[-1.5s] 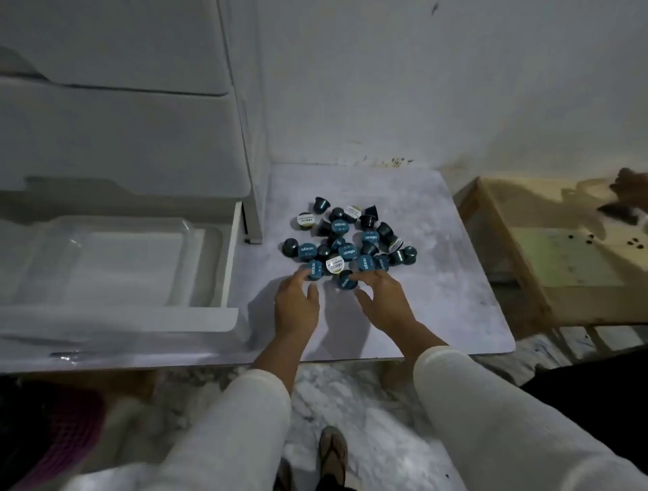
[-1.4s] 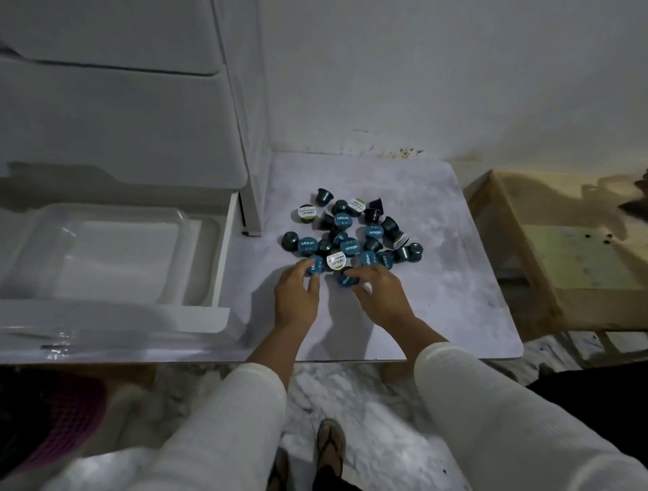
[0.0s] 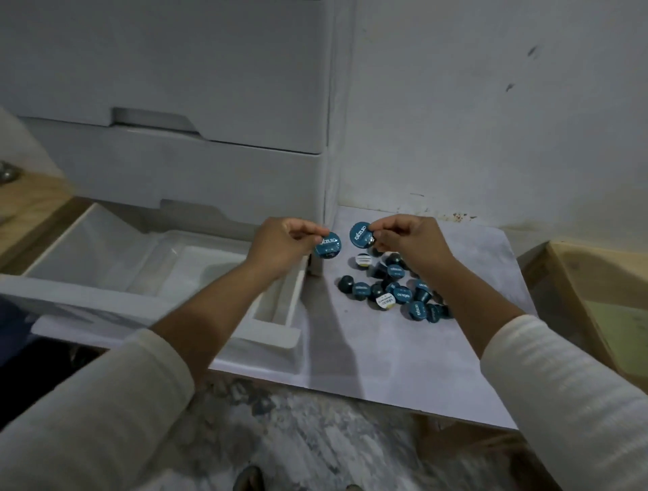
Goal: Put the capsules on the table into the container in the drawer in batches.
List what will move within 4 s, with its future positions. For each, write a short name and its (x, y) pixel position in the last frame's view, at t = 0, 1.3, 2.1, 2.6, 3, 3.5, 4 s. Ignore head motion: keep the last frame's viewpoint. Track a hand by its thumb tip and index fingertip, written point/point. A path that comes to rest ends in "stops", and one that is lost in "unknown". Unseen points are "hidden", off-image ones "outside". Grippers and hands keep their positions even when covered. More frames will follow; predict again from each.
teal-lidded coffee capsule: (327, 245) (145, 290) stops
teal-lidded coffee capsule: (361, 235) (165, 295) stops
left hand: (318, 241)/(326, 233) (151, 277)/(155, 284) (164, 262)/(174, 262) (166, 234)/(165, 209) (197, 235)/(196, 202) (372, 280)/(366, 252) (365, 293)/(360, 278)
right hand: (377, 234)/(370, 230) (175, 286)/(169, 285) (173, 272)/(178, 272) (178, 239)/(202, 218) (214, 243)/(250, 226) (377, 296)/(390, 276) (391, 307)/(387, 295)

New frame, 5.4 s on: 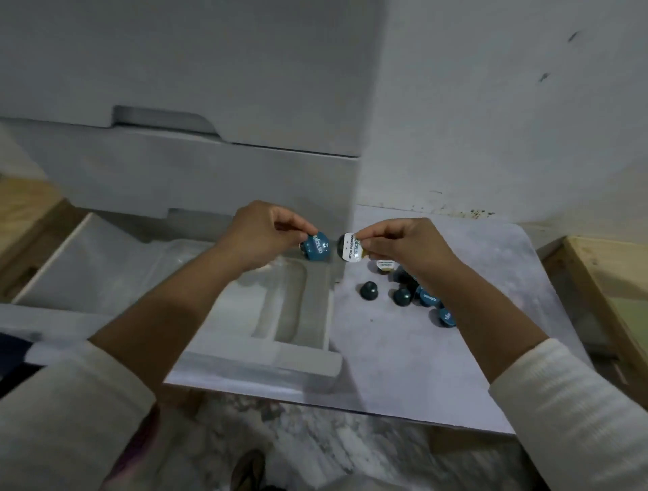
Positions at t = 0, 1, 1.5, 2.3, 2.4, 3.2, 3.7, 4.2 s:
teal-lidded coffee capsule: (316, 246) (192, 314) (192, 318) stops
white-lidded coffee capsule: (350, 247) (218, 322) stops
left hand: (304, 236)/(316, 230) (195, 304)/(204, 305) (192, 310)/(201, 308) (206, 257)/(205, 230) (209, 254)/(206, 222) (413, 287)/(407, 250) (442, 321)/(435, 302) (446, 314)/(446, 304)
right hand: (366, 243)/(359, 239) (223, 311)/(219, 309) (221, 315)/(216, 311) (216, 265)/(238, 238) (219, 261)/(243, 233) (438, 300)/(447, 274) (468, 324)/(464, 306) (471, 314)/(463, 304)

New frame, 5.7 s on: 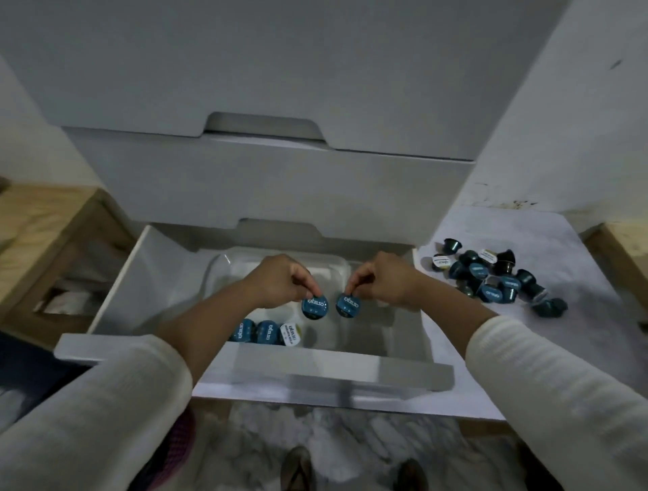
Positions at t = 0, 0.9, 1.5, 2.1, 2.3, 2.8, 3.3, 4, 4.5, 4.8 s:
teal-lidded coffee capsule: (315, 306) (309, 336) stops
teal-lidded coffee capsule: (347, 305) (333, 335) stops
teal-lidded coffee capsule: hidden hidden hidden hidden hidden hidden hidden (504, 260) (460, 250) (333, 272)
teal-lidded coffee capsule: (490, 293) (490, 293) (490, 293) (490, 293) (490, 293) (490, 293) (487, 288) (513, 260) (493, 244) (376, 265)
left hand: (308, 296)/(319, 293) (305, 324)/(315, 322) (315, 288)/(314, 271) (407, 272)/(397, 238) (468, 272)/(456, 245) (484, 290)/(475, 280) (479, 278)/(475, 270) (487, 254)/(488, 248) (442, 243)/(444, 235) (324, 255)/(332, 252)
right hand: (355, 295)/(346, 292) (334, 318)/(325, 322) (332, 290)/(336, 265) (432, 283)/(442, 256) (482, 294)/(488, 270) (509, 307)/(503, 289) (500, 292)/(493, 284) (531, 261)/(525, 255) (507, 244)/(505, 237) (390, 259)/(384, 254)

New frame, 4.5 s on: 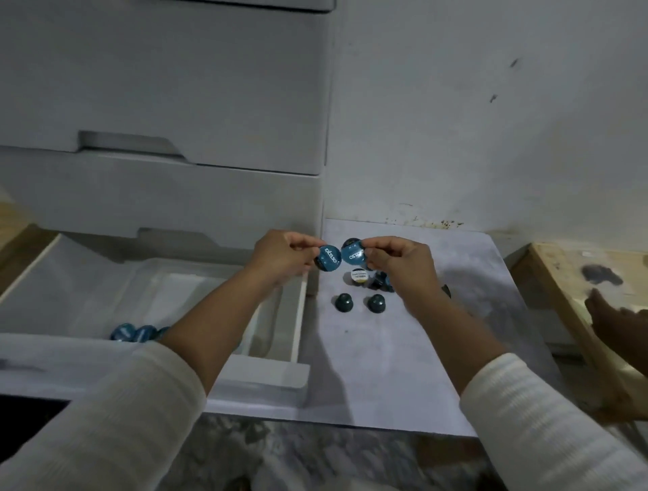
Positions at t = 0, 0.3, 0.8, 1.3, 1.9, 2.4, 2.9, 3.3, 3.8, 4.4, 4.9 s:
teal-lidded coffee capsule: (328, 257) (208, 276) (134, 308) (133, 313) stops
teal-lidded coffee capsule: (353, 251) (250, 270) (178, 310) (166, 315) (154, 316) stops
left hand: (317, 251)/(323, 245) (205, 261)/(217, 259) (139, 294)/(152, 298) (134, 296)/(148, 300) (127, 296)/(146, 293) (154, 281)/(158, 266) (215, 269)/(215, 236) (345, 283)/(346, 255) (426, 318)/(424, 310) (449, 302)/(449, 298) (440, 302)/(439, 300)
right hand: (368, 251)/(361, 244) (263, 265)/(255, 259) (185, 303)/(182, 300) (174, 309)/(173, 305) (161, 311)/(161, 303) (163, 283)/(183, 260) (233, 275)/(262, 252) (375, 301)/(385, 277) (453, 322)/(452, 305) (455, 323)/(454, 321) (461, 330)/(459, 325)

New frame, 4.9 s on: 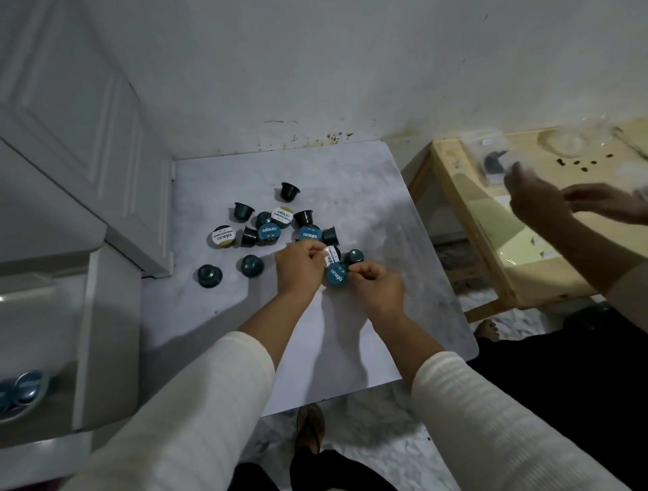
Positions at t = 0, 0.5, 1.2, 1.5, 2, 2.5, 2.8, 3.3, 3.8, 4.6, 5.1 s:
white-lidded coffee capsule: (330, 255) (275, 236) outside outside outside outside stops
teal-lidded coffee capsule: (336, 273) (307, 235) outside outside outside outside stops
left hand: (322, 249)/(323, 245) (263, 225)/(268, 218) outside outside outside outside outside outside outside (200, 293)/(195, 259) (208, 274)/(215, 257)
right hand: (350, 275)/(347, 269) (325, 236)/(321, 229) outside outside outside outside outside outside outside/(42, 267) (238, 282)/(232, 250) (248, 266)/(236, 246)

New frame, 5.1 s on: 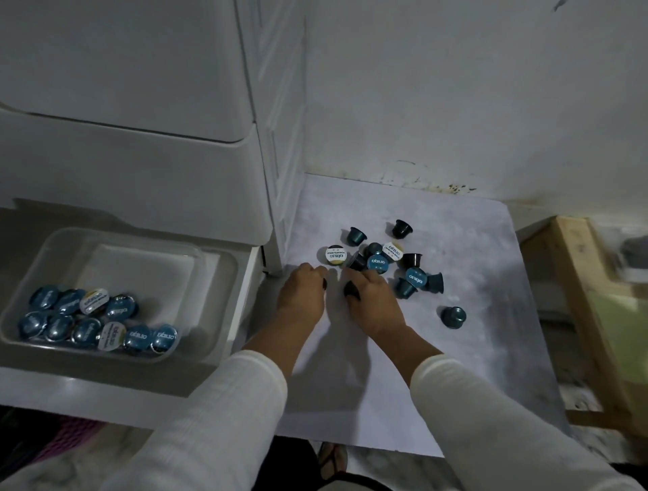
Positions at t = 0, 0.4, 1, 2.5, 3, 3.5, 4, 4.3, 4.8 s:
white-lidded dark green coffee capsule: (322, 283) (332, 279) (347, 327) (118, 301) (138, 306) (138, 311) stops
white-lidded dark green coffee capsule: (351, 290) (377, 293) (386, 322) (148, 298) (162, 301) (166, 311) stops
left hand: (314, 285)/(322, 271) (340, 284)/(342, 276) (336, 320)/(338, 314) (126, 288)/(134, 288) (141, 292)/(151, 290) (138, 295)/(153, 296) (141, 268)/(155, 246) (121, 270)/(119, 221) (258, 321)/(247, 251)
right hand: (352, 291)/(345, 268) (368, 296)/(366, 285) (396, 327)/(397, 319) (159, 287)/(154, 283) (168, 286)/(164, 285) (172, 291)/(162, 296) (154, 280)/(164, 260) (144, 280)/(186, 246) (294, 308)/(318, 269)

